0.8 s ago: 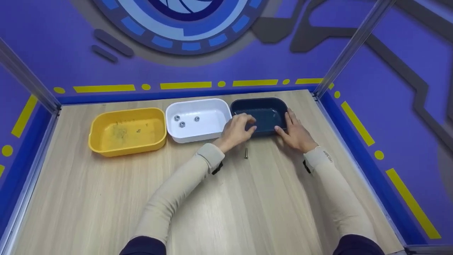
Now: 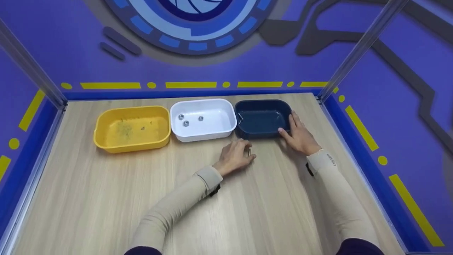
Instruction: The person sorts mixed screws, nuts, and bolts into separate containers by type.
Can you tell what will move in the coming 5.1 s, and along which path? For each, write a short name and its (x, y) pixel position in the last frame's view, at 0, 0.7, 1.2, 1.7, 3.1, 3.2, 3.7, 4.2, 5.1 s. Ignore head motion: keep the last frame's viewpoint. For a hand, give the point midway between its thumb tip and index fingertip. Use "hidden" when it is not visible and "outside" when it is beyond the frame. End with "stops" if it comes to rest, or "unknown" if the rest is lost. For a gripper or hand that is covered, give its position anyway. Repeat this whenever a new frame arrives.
silver metal bolt: (250, 152) (250, 152) (249, 154) (250, 153) (257, 135) (258, 133) (263, 121) (261, 112) (264, 106)
left hand: (255, 154) (252, 160) (251, 159) (251, 158) (258, 139) (259, 137) (264, 126) (262, 116) (265, 111)

